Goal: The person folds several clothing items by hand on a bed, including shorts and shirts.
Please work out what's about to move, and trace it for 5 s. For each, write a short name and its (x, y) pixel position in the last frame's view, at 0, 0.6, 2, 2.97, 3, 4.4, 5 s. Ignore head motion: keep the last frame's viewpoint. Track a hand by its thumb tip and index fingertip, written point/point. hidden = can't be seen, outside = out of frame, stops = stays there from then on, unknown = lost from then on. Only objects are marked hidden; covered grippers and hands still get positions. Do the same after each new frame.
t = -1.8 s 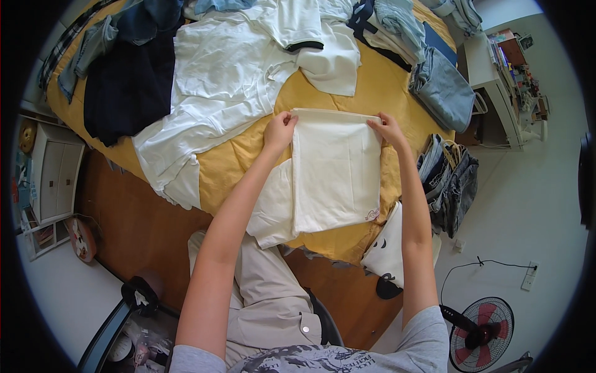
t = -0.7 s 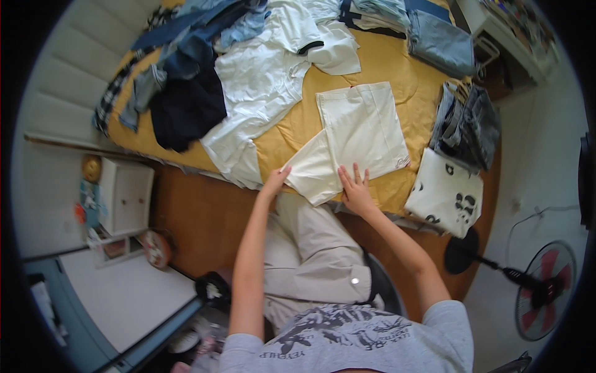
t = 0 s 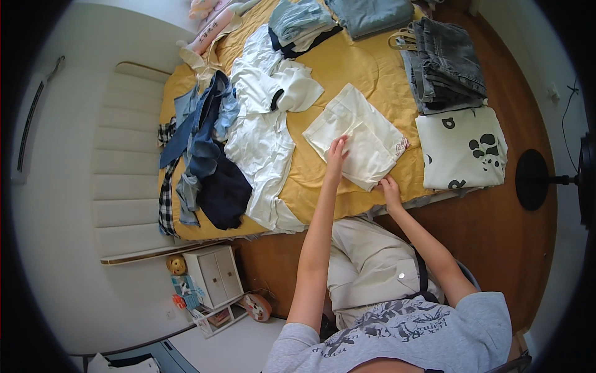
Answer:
cream T-shirt with small red print: (357, 136) (356, 139) (370, 171) (365, 146) (364, 147) (284, 19) (292, 23)
left hand: (339, 140)/(345, 137) (328, 159)/(326, 159) (348, 210)/(354, 193) (337, 168)/(337, 172) (337, 169)/(336, 173) (272, 32)/(278, 25) (286, 34)/(294, 34)
right hand: (377, 178)/(375, 175) (369, 182)/(367, 190) (412, 180)/(396, 171) (400, 139)/(405, 142) (400, 139)/(405, 142) (389, 132)/(386, 120) (386, 137)/(383, 124)

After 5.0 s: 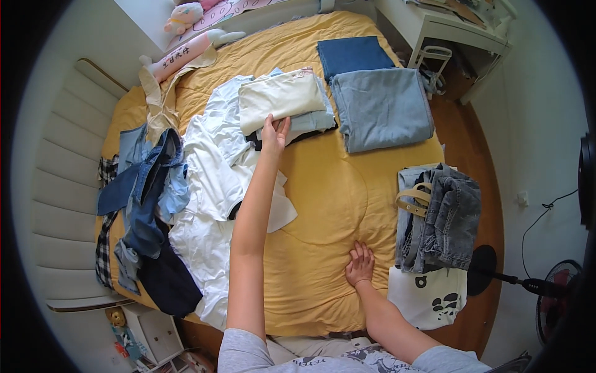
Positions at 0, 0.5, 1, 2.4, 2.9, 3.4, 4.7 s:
light blue top with white bows: (174, 194) (174, 194) (174, 194) (174, 194) (174, 194) (174, 194) (275, 351)
white satin shirt: (205, 254) (205, 254) (205, 254) (207, 286) (207, 329) outside outside
left hand: (268, 114)/(277, 114) (278, 70)/(261, 56) (275, 204)/(262, 182) (267, 289)/(263, 285) (280, 318)/(275, 313) (198, 233)/(185, 227) outside/(325, 369)
right hand: (351, 262)/(352, 250) (349, 265)/(350, 253) (353, 262)/(354, 249) (362, 243)/(362, 233) (347, 263)/(349, 250) (338, 291)/(339, 277) (310, 331)/(293, 329)

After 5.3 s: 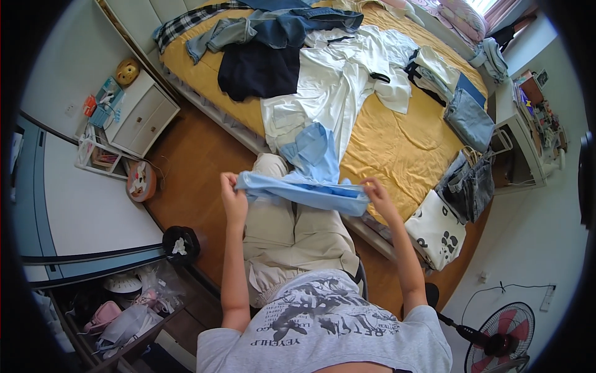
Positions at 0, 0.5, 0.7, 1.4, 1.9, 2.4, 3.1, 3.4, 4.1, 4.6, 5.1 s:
light blue top with white bows: (307, 182) (345, 147) (378, 135) (361, 179) (345, 202) (364, 183) (397, 169) (406, 241) (421, 160) (356, 189) (358, 194)
left hand: (243, 181)/(239, 178) (302, 58)/(301, 53) (312, 33)/(307, 29) (297, 198)/(318, 188) (294, 264)/(290, 260) (310, 206)/(299, 205) (300, 129)/(305, 117) (206, 263)/(192, 232) (285, 9)/(272, 25) (396, 158)/(399, 140) (331, 201)/(340, 186)
right hand: (365, 189)/(361, 183) (447, 188)/(437, 188) (481, 156)/(477, 147) (441, 215)/(433, 206) (389, 257)/(394, 252) (430, 224)/(427, 223) (477, 206)/(479, 203) (472, 304)/(486, 309) (556, 149)/(555, 136) (364, 246)/(368, 222) (398, 215)/(406, 182)

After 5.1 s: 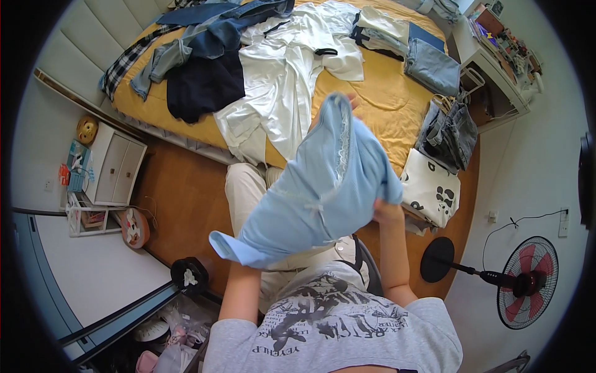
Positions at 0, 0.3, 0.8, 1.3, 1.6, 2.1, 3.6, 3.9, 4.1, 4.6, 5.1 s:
light blue top with white bows: (319, 191) (356, 201) (371, 177) (396, 180) (416, 189) (415, 187) (385, 188) (363, 178) (363, 163) (372, 219) (363, 233)
left hand: (302, 199)/(307, 179) (307, 222)/(306, 201) (293, 182)/(286, 169) (311, 197)/(310, 188) (332, 214)/(333, 214) (321, 207)/(326, 203) (277, 178)/(277, 171) (252, 156)/(255, 153) (258, 146)/(260, 132) (185, 174)/(187, 178) (377, 215)/(361, 192)
right hand: (374, 194)/(375, 155) (432, 176)/(418, 161) (455, 161)/(447, 149) (494, 164)/(494, 153) (494, 169)/(495, 158) (488, 164)/(492, 152) (464, 191)/(463, 188) (450, 182)/(450, 173) (448, 171)/(451, 165) (498, 268)/(496, 263) (378, 213)/(367, 198)

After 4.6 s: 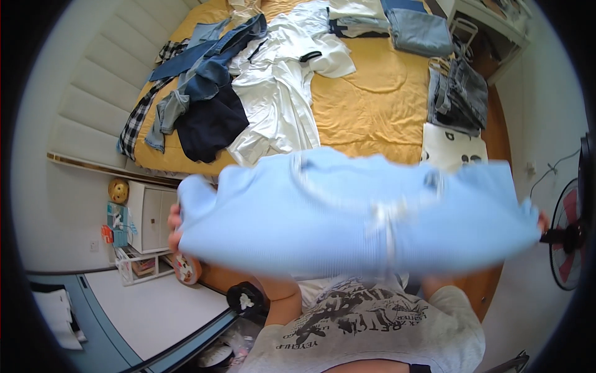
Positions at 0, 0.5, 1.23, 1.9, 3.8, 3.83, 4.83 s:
light blue top with white bows: (359, 219) (364, 232) (371, 229) (343, 208) (364, 126) (364, 126) (360, 123)
left hand: (195, 215)/(199, 217) (373, 212)/(352, 193) (383, 212)/(379, 191) (339, 202)/(326, 196) (343, 129)/(333, 123) (347, 129)/(336, 123) (352, 105)/(352, 99)
right hand: (531, 235)/(527, 231) (373, 209)/(364, 196) (396, 202)/(376, 202) (373, 227)/(372, 209) (389, 151)/(380, 139) (387, 145)/(379, 130) (389, 112)/(388, 104)

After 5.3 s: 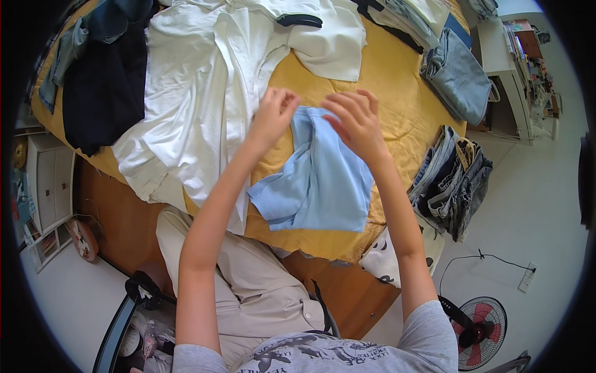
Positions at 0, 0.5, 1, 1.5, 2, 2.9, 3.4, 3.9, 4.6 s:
light blue top with white bows: (319, 175) (331, 167) (329, 164) (325, 169) (324, 165) (324, 159) (326, 161) (324, 129) (323, 134)
left hand: (299, 100)/(293, 96) (309, 134)/(299, 137) (307, 143)/(297, 142) (274, 194)/(261, 194) (268, 191)/(262, 187) (283, 172)/(299, 156) (287, 180)/(312, 171) (294, 133)/(286, 150) (299, 133)/(296, 135)
right hand: (331, 118)/(331, 105) (366, 123)/(365, 125) (363, 120)/(361, 117) (306, 207)/(303, 183) (293, 224)/(297, 195) (309, 225)/(310, 213) (354, 186)/(347, 173) (355, 139)/(354, 134) (356, 146)/(343, 142)

